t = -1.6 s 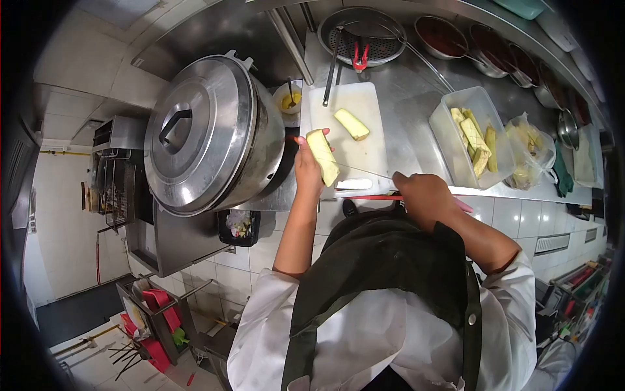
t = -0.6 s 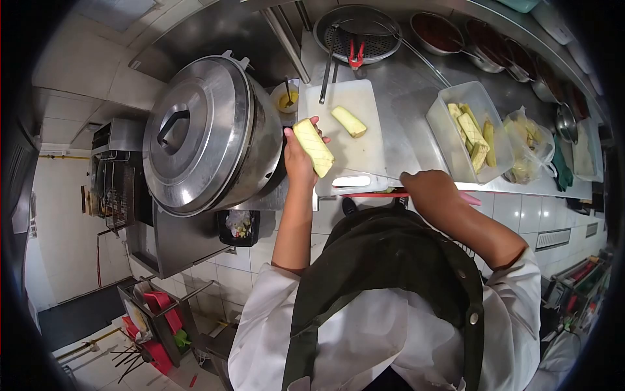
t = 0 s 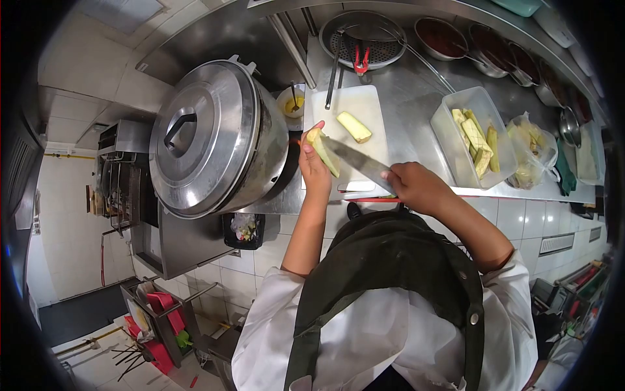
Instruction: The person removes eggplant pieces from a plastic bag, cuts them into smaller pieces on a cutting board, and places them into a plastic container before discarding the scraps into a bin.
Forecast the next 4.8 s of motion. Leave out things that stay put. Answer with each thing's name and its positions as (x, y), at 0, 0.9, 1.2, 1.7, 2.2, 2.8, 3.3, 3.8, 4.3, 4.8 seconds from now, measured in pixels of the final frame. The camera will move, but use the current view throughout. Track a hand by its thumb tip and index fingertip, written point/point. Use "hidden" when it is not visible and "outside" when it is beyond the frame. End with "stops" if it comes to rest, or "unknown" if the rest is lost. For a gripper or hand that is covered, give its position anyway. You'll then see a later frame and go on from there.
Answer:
pink-handled kitchen knife: (369, 168) (370, 170) (369, 182) (437, 174) (541, 189) (520, 125) (471, 145) (402, 157) (379, 149) (381, 153)
peeled eggplant half: (322, 152) (318, 144) (315, 143) (360, 118) (493, 136) (488, 133) hidden hidden hidden hidden
peeled eggplant half: (354, 126) (354, 126) (354, 126) (354, 126) (354, 126) (351, 126) (382, 127) (336, 154) (342, 156) (334, 147)
left hand: (303, 145)/(320, 125) (287, 142)/(308, 118) (281, 143)/(305, 117) (316, 109)/(344, 90) (473, 118)/(477, 113) (357, 128)/(333, 133) (370, 116)/(375, 119) (317, 143)/(343, 141) (324, 145)/(335, 140) (316, 138)/(329, 131)
right hand: (386, 175)/(397, 186) (389, 179)/(397, 191) (391, 189)/(398, 201) (456, 189)/(458, 203) (542, 199)/(534, 212) (526, 137)/(517, 143) (480, 169)/(477, 155) (425, 169)/(416, 153) (421, 162)/(394, 148) (426, 169)/(397, 153)

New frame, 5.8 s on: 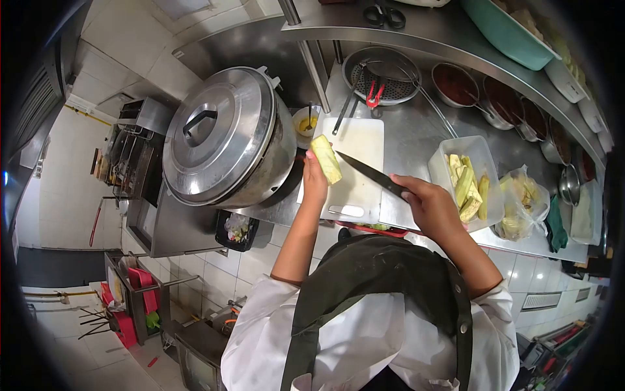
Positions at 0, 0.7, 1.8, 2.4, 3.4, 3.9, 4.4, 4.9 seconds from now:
pink-handled kitchen knife: (379, 179) (375, 180) (538, 229) (542, 216) (553, 205) (551, 191) (572, 184) (572, 185)
peeled eggplant half: (326, 159) (328, 156) (491, 176) hidden hidden hidden hidden hidden
left hand: (306, 151)/(326, 143) (310, 152)/(325, 139) (466, 148)/(465, 141) (479, 179)/(486, 167) (518, 232)/(517, 227) (531, 193)/(532, 190) (536, 189)/(539, 185) (537, 198)/(541, 190)
right hand: (408, 196)/(395, 178) (394, 191)/(385, 176) (535, 249)/(541, 236) (541, 232)/(545, 222) (545, 219)/(558, 213) (544, 207)/(555, 198) (566, 197)/(575, 191) (566, 200)/(575, 192)

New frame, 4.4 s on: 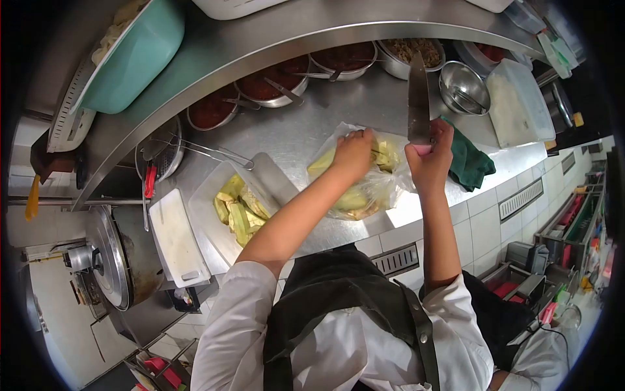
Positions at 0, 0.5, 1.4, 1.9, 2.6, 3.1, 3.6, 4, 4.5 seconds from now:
pink-handled kitchen knife: (419, 112) (421, 113) (441, 135) (437, 147) (168, 269) (171, 269) (169, 267) (171, 264) (171, 261)
long peeled eggplant: hidden hidden (318, 155) (223, 203) (151, 286) (165, 268) (162, 271) (168, 262) (169, 258)
left hand: (365, 151)/(369, 141) (380, 157)/(384, 141) (309, 165)/(310, 153) (220, 217)/(215, 175) (158, 289)/(147, 289) (171, 279)/(159, 270) (166, 281)/(158, 276) (172, 273)/(163, 266) (173, 269)/(165, 262)
right hand: (413, 142)/(434, 119) (418, 146)/(435, 121) (431, 158)/(451, 135) (415, 184)/(431, 161) (180, 286)/(181, 282) (181, 280)/(181, 277) (179, 277)/(179, 274) stops

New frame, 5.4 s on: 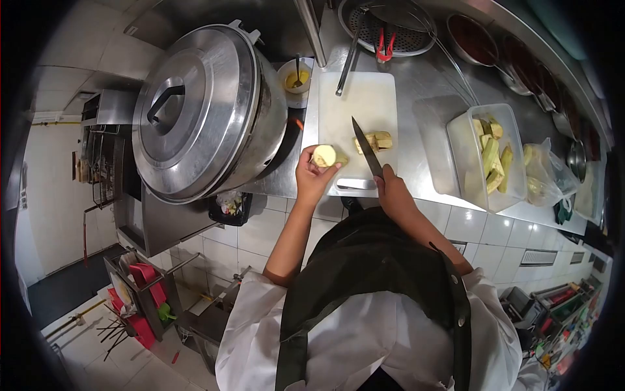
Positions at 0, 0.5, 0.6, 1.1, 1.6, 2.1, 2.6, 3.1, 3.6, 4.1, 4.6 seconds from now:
pink-handled kitchen knife: (370, 154) (369, 157) (361, 157) (350, 151) (359, 151) (350, 161) (345, 157) (338, 158) (370, 171) (360, 158) (345, 152)
long peeled eggplant: (325, 156) (348, 160) (345, 157) (340, 155) (334, 166) (340, 166) (340, 167) (300, 189) (269, 251) (266, 247) (277, 293)
left hand: (337, 164)/(325, 148) (337, 149)/(351, 159) (335, 147)/(350, 159) (346, 163)/(329, 154) (335, 177)/(330, 161) (337, 178)/(334, 161) (340, 176)/(336, 161) (304, 196)/(291, 187) (269, 255)/(263, 252) (267, 250)/(261, 247) (278, 296)/(275, 295)
right hand: (378, 178)/(384, 176) (380, 181)/(386, 179) (377, 182)/(383, 178) (371, 173)/(374, 168) (374, 173)/(378, 169) (371, 185)/(370, 179) (361, 178)/(362, 175) (363, 178)/(361, 168) (388, 176)/(395, 175) (378, 160)/(385, 157) (353, 151)/(367, 148)

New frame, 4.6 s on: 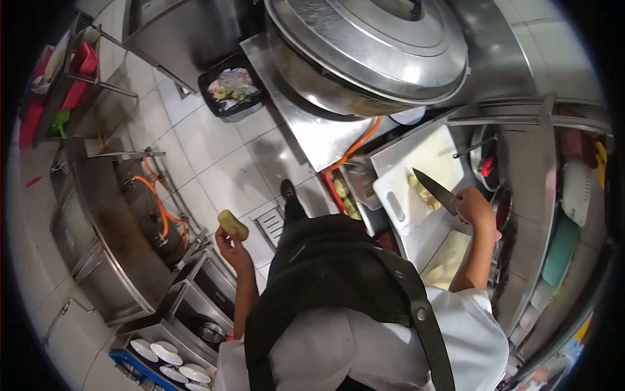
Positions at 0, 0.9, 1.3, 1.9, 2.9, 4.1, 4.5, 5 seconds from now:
pink-handled kitchen knife: (441, 195) (375, 156) (440, 189) (430, 189) (269, 141) (437, 205) stops
long peeled eggplant: (232, 225) (238, 206) (242, 189) (246, 191) (232, 236) (424, 193) stops
small eggplant end scrap: (413, 181) (413, 181) (413, 181) (414, 157) hidden hidden hidden hidden
left hand: (233, 230)/(225, 224) (238, 211)/(230, 205) (242, 193)/(236, 188) (247, 195)/(241, 189) (231, 238)/(229, 238) (427, 194)/(427, 179) (427, 192)/(423, 183) (426, 192)/(421, 187)
right hand: (452, 202)/(455, 208) (395, 167)/(403, 175) (453, 195)/(459, 201) (439, 204)/(438, 209) (267, 138)/(266, 141) (432, 226)/(433, 227) (434, 221)/(434, 222) (434, 228)/(432, 224)

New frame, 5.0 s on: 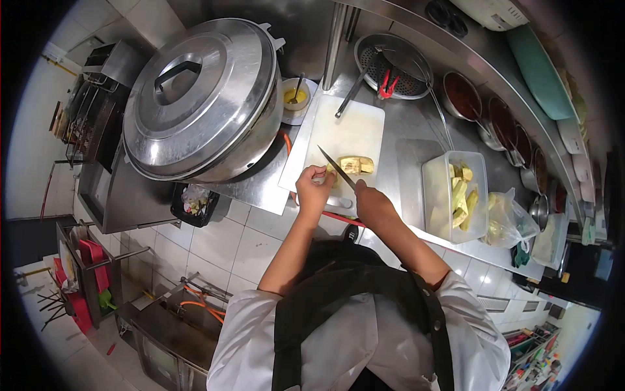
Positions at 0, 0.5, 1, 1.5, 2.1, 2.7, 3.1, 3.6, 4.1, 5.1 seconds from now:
pink-handled kitchen knife: (343, 174) (339, 173) (340, 172) (334, 180) (379, 219) (364, 219) (362, 218) (361, 219) (358, 226) (360, 218)
long peeled eggplant: (330, 175) (331, 175) (333, 178) (330, 180) (322, 187) (317, 203) (305, 192) (306, 186) stops
left hand: (333, 172)/(326, 172) (331, 173)/(325, 171) (333, 173)/(327, 171) (330, 177)/(324, 174) (316, 177)/(315, 168) (302, 188)/(323, 184) (291, 181)/(311, 178) (291, 175)/(313, 170) (292, 174)/(313, 165) (292, 181)/(311, 162)
right hand: (363, 196)/(362, 193) (360, 191)/(358, 190) (363, 195)/(361, 195) (352, 201)/(352, 196) (387, 240)/(389, 235) (393, 238)/(389, 230) (393, 238)/(389, 230) (392, 240)/(388, 233) (391, 245)/(387, 240) (381, 233)/(382, 238)

